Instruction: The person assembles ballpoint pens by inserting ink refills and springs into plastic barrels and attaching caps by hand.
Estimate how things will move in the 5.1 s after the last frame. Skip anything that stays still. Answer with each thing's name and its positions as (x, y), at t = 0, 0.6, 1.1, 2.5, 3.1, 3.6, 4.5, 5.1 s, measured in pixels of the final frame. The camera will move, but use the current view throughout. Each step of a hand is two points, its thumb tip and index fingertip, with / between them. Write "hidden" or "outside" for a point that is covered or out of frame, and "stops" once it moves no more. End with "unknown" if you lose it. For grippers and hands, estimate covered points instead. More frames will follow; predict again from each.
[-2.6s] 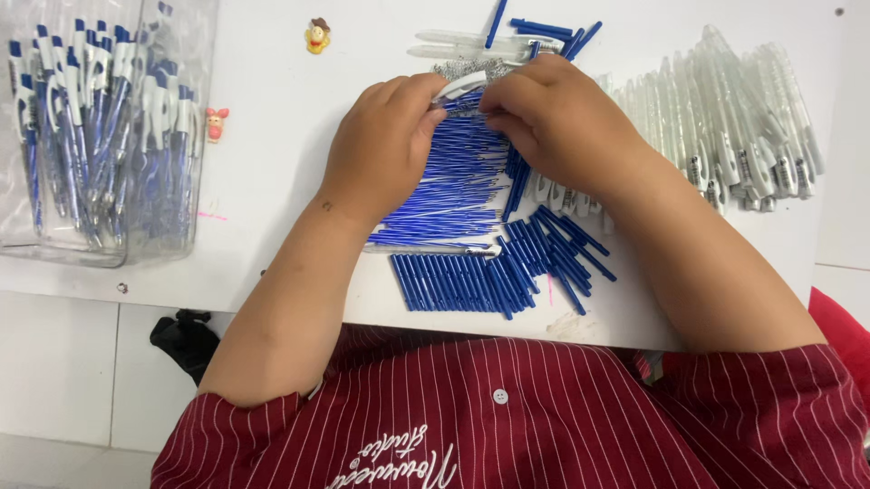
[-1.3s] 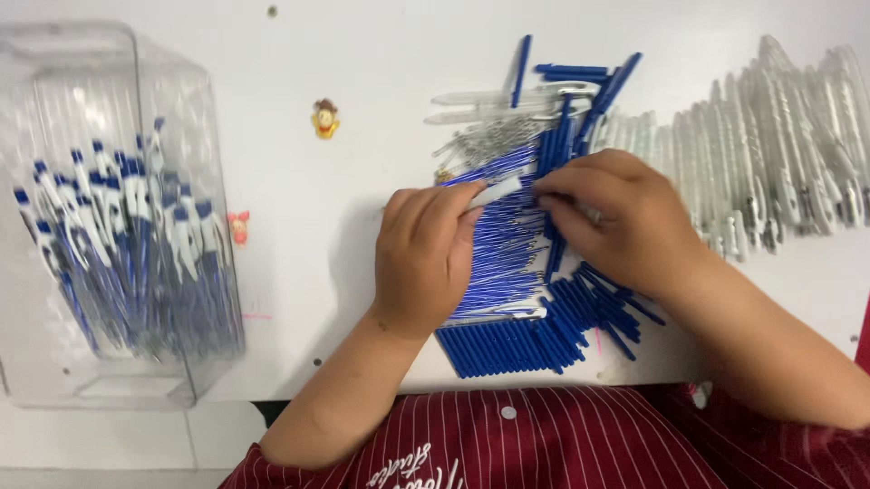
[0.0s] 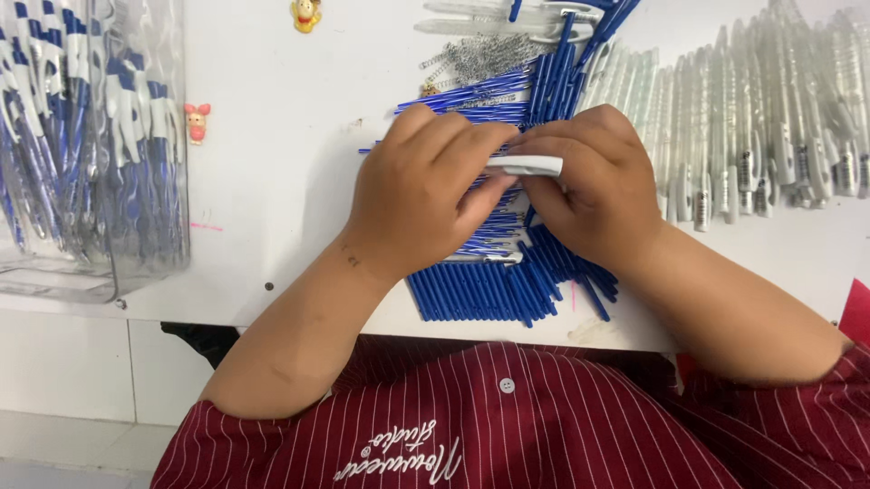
clear pen barrel with white clip: (510, 166) (495, 164) (491, 144) (483, 106) (497, 106) (522, 147) (496, 117) (510, 126)
thin blue ink refill: hidden hidden hidden hidden (642, 110) (704, 101) hidden hidden
left hand: (510, 165)/(508, 136) (488, 156)/(498, 154) (476, 153)/(496, 137) (486, 128)/(478, 77) (478, 125)/(491, 100) (509, 158)/(520, 151) (477, 141)/(487, 119) (495, 145)/(504, 122)
right hand: (519, 156)/(517, 154) (527, 167)/(518, 153) (571, 132)/(571, 131) (516, 180)/(511, 185) (676, 96)/(667, 111) (608, 141)/(616, 126) (554, 188)/(538, 166) (554, 164)/(551, 149)

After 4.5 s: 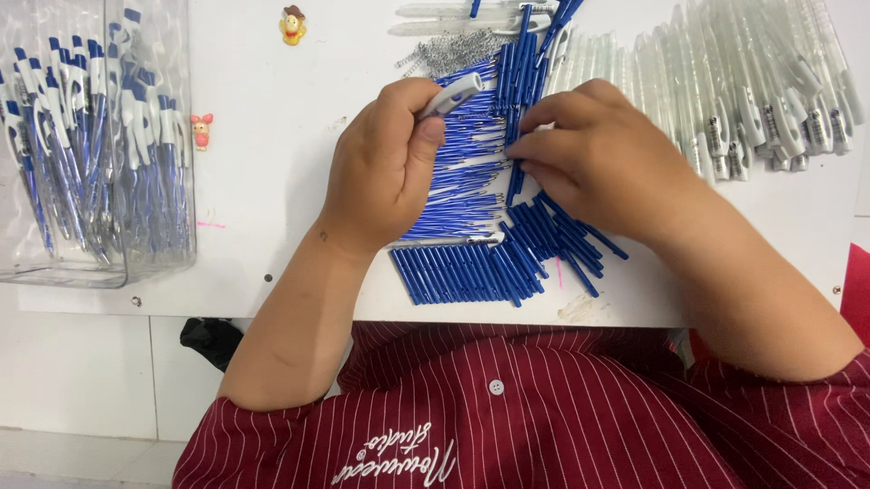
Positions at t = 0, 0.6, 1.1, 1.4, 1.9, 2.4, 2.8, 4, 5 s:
clear pen barrel with white clip: (449, 98) (467, 107) (487, 134) (490, 154) (494, 136) (495, 137) (497, 137) hidden (139, 52)
dark blue plunger cap: hidden (510, 145) (532, 125) (526, 146) (540, 124) (536, 127) hidden hidden hidden
left hand: (433, 122)/(442, 102) (453, 127)/(461, 105) (468, 148)/(480, 130) (482, 172)/(472, 154) (471, 158)/(471, 158) (473, 160)/(471, 157) (473, 161)/(468, 159) (73, 108)/(45, 104) (513, 167)/(533, 129)
right hand: (525, 168)/(507, 148) (517, 141)/(512, 127) (541, 122)/(539, 114) (528, 149)/(509, 120) (550, 116)/(553, 120) (544, 112)/(547, 131) (548, 108)/(553, 137) (700, 40)/(726, 62) (538, 100)/(528, 119)

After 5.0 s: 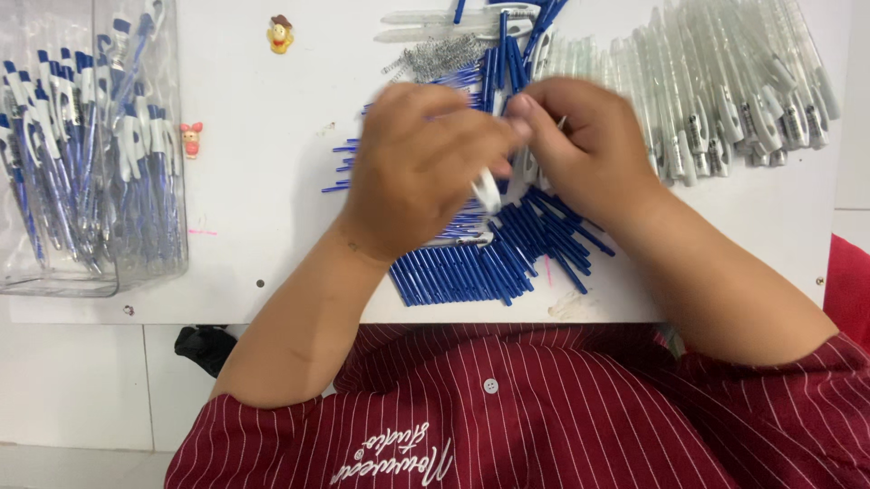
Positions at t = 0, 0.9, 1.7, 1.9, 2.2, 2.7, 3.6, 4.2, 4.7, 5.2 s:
clear pen barrel with white clip: (485, 179) (474, 118) (443, 85) (443, 77) (455, 72) (400, 43) (494, 124) (478, 102) (486, 111) (482, 99)
thin blue ink refill: hidden hidden hidden hidden hidden (460, 139) (648, 80) hidden hidden hidden
left hand: (497, 169)/(517, 133) (467, 131)/(475, 113) (440, 104)/(446, 74) (440, 100)/(444, 62) (440, 98)/(451, 73) (393, 68)/(404, 40) (479, 145)/(495, 122) (463, 126)/(469, 114) (464, 127)/(479, 110) (457, 117)/(474, 86)
right hand: (522, 104)/(514, 123) (533, 111)/(534, 109) (500, 134)/(492, 120) (487, 142)/(479, 128) (491, 148)/(483, 146) (554, 139)/(495, 134) (546, 111)/(549, 94) (507, 148)/(494, 132) (527, 183)/(494, 188) (582, 85)/(567, 91)

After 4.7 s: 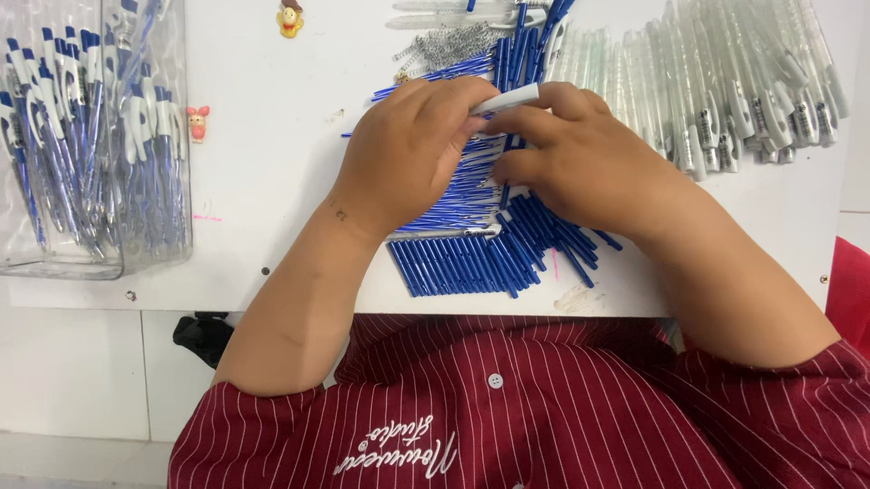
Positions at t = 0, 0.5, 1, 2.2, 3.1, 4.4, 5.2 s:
clear pen barrel with white clip: (500, 102) (497, 90) (495, 118) (506, 117) (458, 70) hidden hidden
dark blue plunger cap: hidden (573, 90) (552, 109) (554, 107) (504, 55) hidden hidden
left hand: (477, 118)/(493, 101) (471, 107)/(488, 76) (478, 129)/(484, 123) (482, 137)/(487, 130) (427, 101)/(430, 70) (426, 60)/(434, 20) (501, 117)/(493, 114)
right hand: (535, 177)/(503, 182) (597, 78)/(582, 83) (568, 97)/(558, 99) (568, 94)/(562, 115) (595, 71)/(578, 64) (616, 92)/(651, 130) (509, 95)/(502, 96)

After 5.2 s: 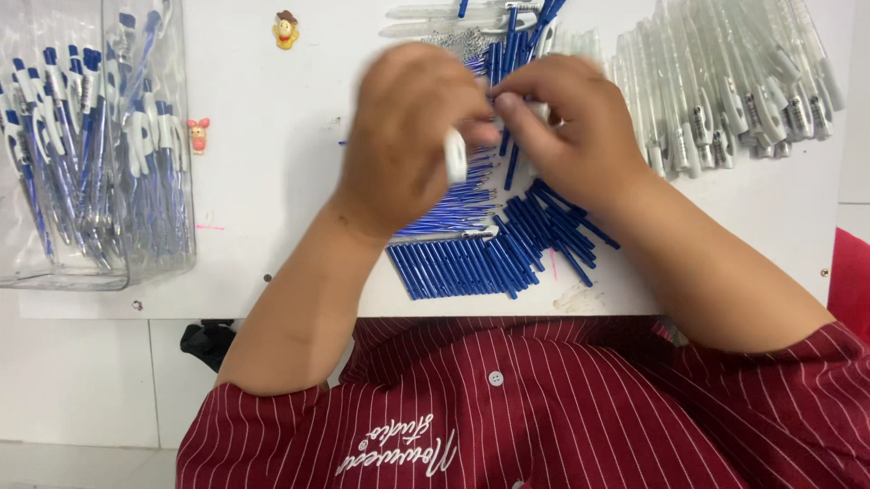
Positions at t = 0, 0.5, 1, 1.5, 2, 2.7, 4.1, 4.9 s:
clear pen barrel with white clip: (455, 149) (450, 63) (455, 68) (470, 89) (473, 91) (448, 58) (487, 103) (482, 99)
thin blue ink refill: hidden hidden hidden hidden hidden hidden (651, 49) (536, 80)
left hand: (492, 122)/(485, 119) (449, 85)/(439, 56) (443, 85)/(444, 75) (465, 105)/(467, 85) (467, 108)/(470, 78) (446, 81)/(439, 55) (483, 120)/(481, 99) (482, 118)/(477, 97)
right hand: (503, 99)/(496, 100) (474, 115)/(475, 107) (480, 111)/(478, 108) (532, 84)/(533, 79) (530, 89)/(528, 40) (500, 147)/(483, 142) (576, 84)/(590, 69) (526, 108)/(525, 71)

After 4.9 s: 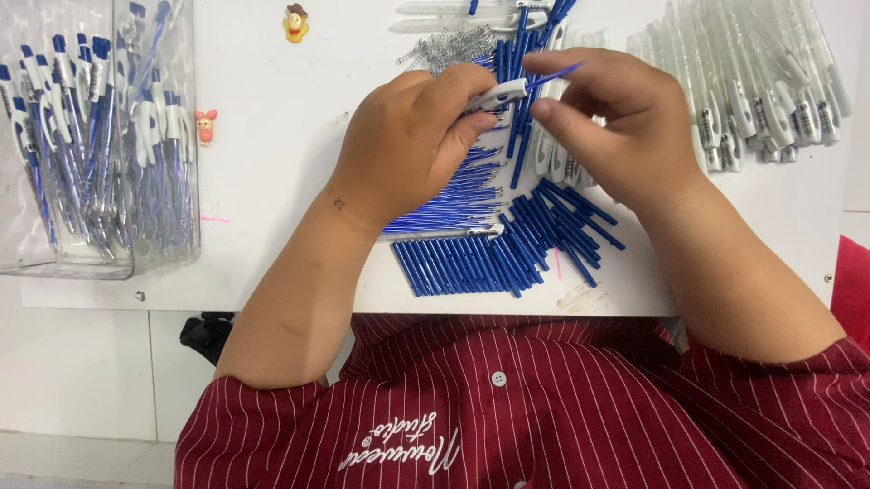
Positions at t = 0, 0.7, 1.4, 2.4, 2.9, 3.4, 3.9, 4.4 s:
clear pen barrel with white clip: (492, 95) (494, 96) (502, 111) (497, 107) (501, 111) (504, 116) (508, 118) (250, 11)
left hand: (491, 115)/(487, 94) (487, 110)/(484, 94) (492, 124)/(502, 105) (490, 126)/(488, 107) (487, 130)/(488, 108) (495, 133)/(493, 123) (500, 134)/(496, 120) (242, 43)/outside
right hand: (535, 105)/(535, 68) (509, 140)/(493, 146) (552, 104)/(549, 97) (557, 106)/(553, 96) (554, 104)/(554, 100) (562, 90)/(556, 125) (562, 84)/(564, 146) (692, 11)/(674, 28)

